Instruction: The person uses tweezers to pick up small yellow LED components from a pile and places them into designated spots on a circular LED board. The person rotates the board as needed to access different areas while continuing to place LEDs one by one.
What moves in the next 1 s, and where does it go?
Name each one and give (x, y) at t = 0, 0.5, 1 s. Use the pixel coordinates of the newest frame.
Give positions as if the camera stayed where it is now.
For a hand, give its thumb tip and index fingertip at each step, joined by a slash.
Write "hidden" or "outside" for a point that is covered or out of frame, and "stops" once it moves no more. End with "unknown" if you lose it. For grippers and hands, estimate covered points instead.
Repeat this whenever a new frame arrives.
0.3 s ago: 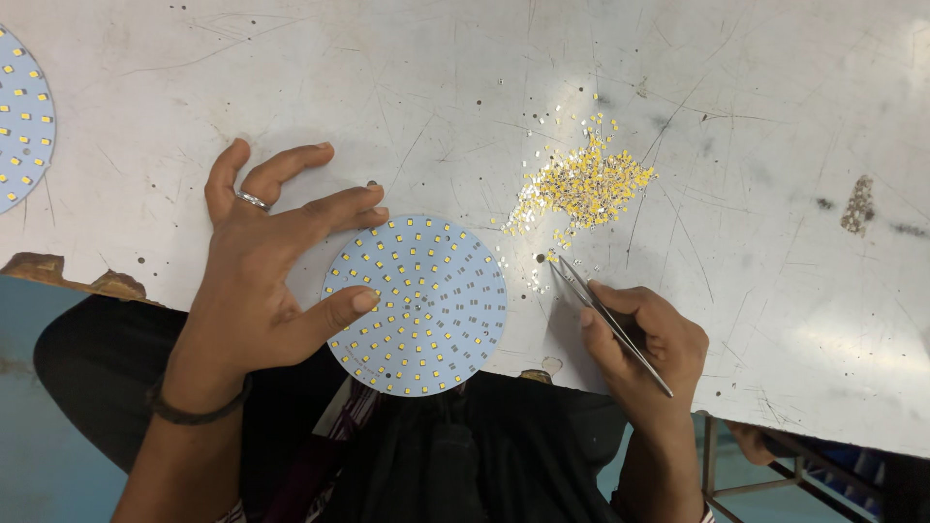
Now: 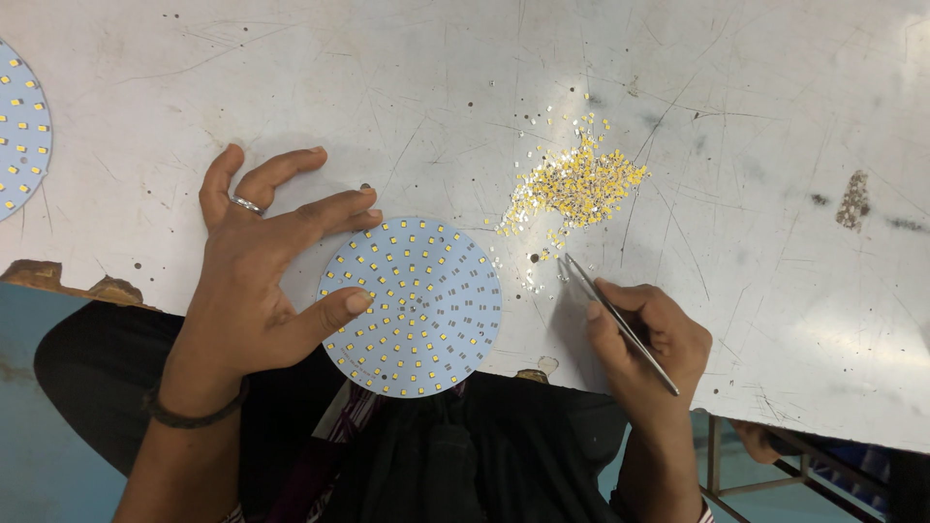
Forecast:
metal tweezers: (622, 325) (614, 329) (540, 385)
small yellow LED chip: (546, 257) (546, 256) (462, 333)
right hand: (594, 303)/(605, 288) (589, 308)/(599, 294) (507, 372)/(518, 357)

